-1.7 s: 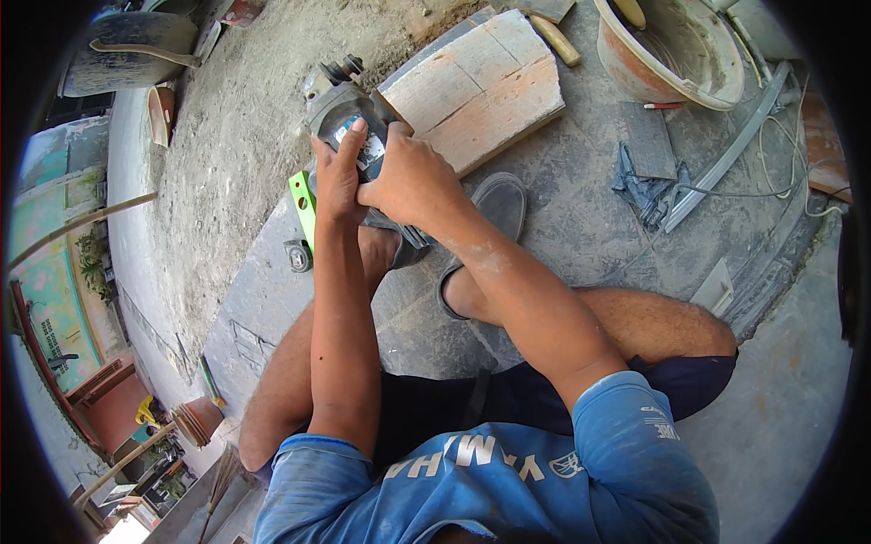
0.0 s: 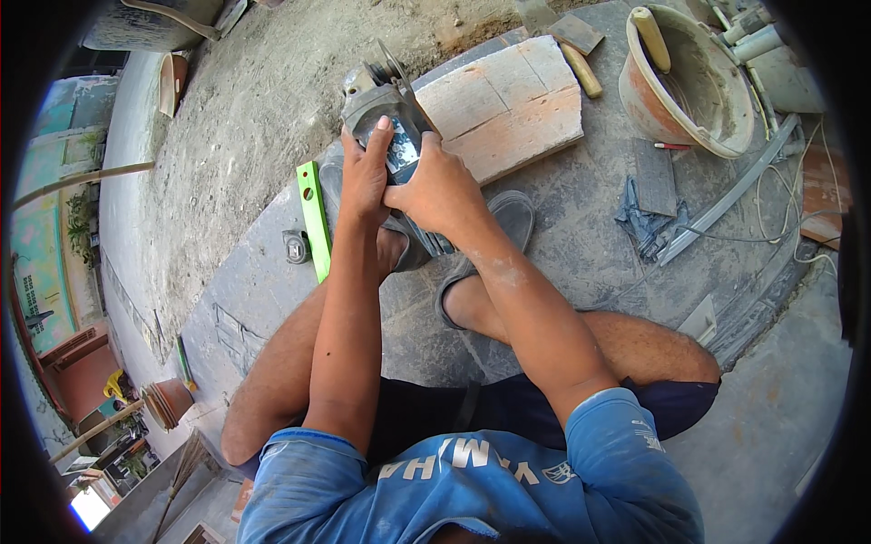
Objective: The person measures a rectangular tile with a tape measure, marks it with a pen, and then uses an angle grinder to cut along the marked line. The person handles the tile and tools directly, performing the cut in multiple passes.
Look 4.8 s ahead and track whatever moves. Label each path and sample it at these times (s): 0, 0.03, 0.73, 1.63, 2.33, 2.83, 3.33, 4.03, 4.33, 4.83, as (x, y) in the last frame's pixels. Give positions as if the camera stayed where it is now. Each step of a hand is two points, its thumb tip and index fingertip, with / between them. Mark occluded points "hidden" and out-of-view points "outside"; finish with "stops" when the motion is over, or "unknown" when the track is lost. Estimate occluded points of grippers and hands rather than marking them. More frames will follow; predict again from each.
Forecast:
left hand: (387, 120)/(375, 114) (386, 119)/(375, 114) (384, 118)/(379, 116) (388, 118)/(382, 117) (388, 119)/(382, 117) (343, 139)/(378, 120) (414, 161)/(402, 144) stops

